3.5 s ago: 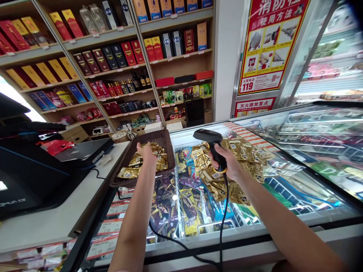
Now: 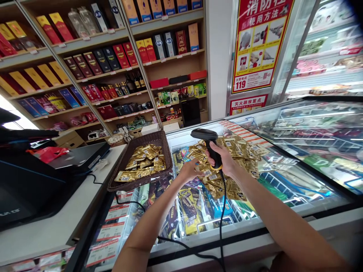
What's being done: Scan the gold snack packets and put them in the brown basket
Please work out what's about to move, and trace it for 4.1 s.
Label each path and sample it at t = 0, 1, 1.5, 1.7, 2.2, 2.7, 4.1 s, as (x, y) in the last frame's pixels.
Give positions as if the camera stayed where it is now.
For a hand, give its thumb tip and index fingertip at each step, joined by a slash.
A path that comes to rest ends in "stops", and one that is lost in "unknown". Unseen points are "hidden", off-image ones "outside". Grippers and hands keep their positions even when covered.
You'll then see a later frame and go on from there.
black barcode scanner: (209, 141) (203, 144) (200, 147) (200, 147) (200, 147) (204, 143) (209, 140)
gold snack packet: (200, 167) (173, 137) (173, 136) (172, 136) (158, 142) hidden hidden
left hand: (207, 176)/(202, 165) (164, 138)/(166, 139) (163, 137)/(165, 138) (163, 137)/(166, 138) (150, 142)/(153, 142) (141, 147)/(137, 143) (183, 152)/(186, 154)
right hand: (210, 142)/(210, 149) (205, 149)/(206, 154) (202, 153)/(203, 158) (202, 153)/(203, 157) (202, 152)/(203, 155) (207, 147)/(207, 152) (211, 142)/(210, 148)

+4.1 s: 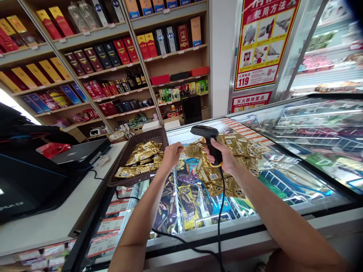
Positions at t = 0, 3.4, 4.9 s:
black barcode scanner: (208, 138) (196, 144) (195, 147)
gold snack packet: (189, 151) (173, 142) (148, 141)
left hand: (183, 149)/(185, 151) (174, 147)/(172, 146) (151, 146)/(148, 146)
right hand: (210, 139)/(209, 145) (194, 154)/(196, 156) (195, 154)/(197, 158)

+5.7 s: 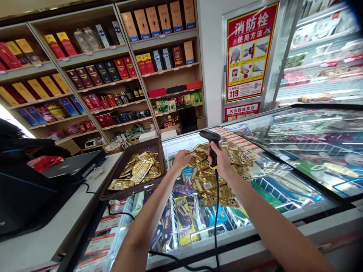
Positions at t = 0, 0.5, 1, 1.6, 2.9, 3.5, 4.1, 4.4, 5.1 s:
black barcode scanner: (212, 141) (208, 141) (203, 145) (192, 153) (191, 155) (214, 141) (214, 138) (212, 139) (189, 157)
gold snack packet: hidden (199, 149) (192, 158) (165, 148) (149, 151) (142, 169) (142, 169) (142, 169) hidden
left hand: (190, 153)/(190, 153) (203, 147)/(197, 146) (190, 154)/(186, 155) (160, 149)/(158, 150) (147, 155)/(143, 155) (168, 144)/(166, 140) unknown
right hand: (210, 142)/(211, 149) (207, 142)/(208, 149) (201, 148)/(203, 154) (192, 158)/(195, 164) (191, 161)/(194, 166) (214, 141)/(213, 148) (214, 139)/(212, 147) (211, 140)/(210, 148) (189, 160)/(191, 168)

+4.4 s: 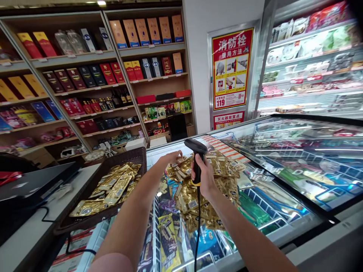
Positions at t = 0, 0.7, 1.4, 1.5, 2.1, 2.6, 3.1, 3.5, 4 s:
black barcode scanner: (197, 152) (171, 173) (161, 184) (161, 185) (174, 172) (203, 150) (201, 151) (188, 158) (163, 183)
gold snack packet: hidden (143, 166) (134, 167) (135, 166) (115, 174) hidden hidden hidden hidden
gold snack packet: hidden hidden hidden hidden hidden hidden (187, 165) (162, 159) (131, 162)
right hand: (196, 153)/(195, 161) (170, 178)/(174, 186) (161, 197)/(164, 199) (161, 196)/(164, 199) (174, 177)/(177, 184) (207, 149)/(199, 154) (206, 149)/(196, 155) (190, 161)/(185, 167) (159, 199)/(166, 198)

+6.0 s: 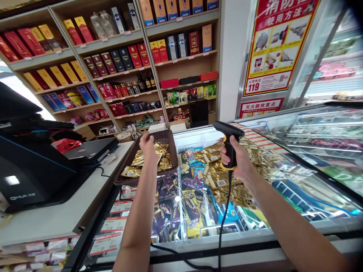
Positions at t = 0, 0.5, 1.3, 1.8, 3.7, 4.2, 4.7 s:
black barcode scanner: (229, 137) (234, 133) (197, 158) (196, 158) (211, 150) (210, 148) (214, 144)
gold snack packet: hidden (211, 154) (167, 138) (171, 138) hidden hidden hidden
right hand: (231, 137)/(223, 143) (237, 132)/(228, 139) (195, 167)/(197, 169) (194, 169)/(195, 168) (207, 153)/(209, 160) (209, 152)/(212, 158) (212, 149)/(214, 155)

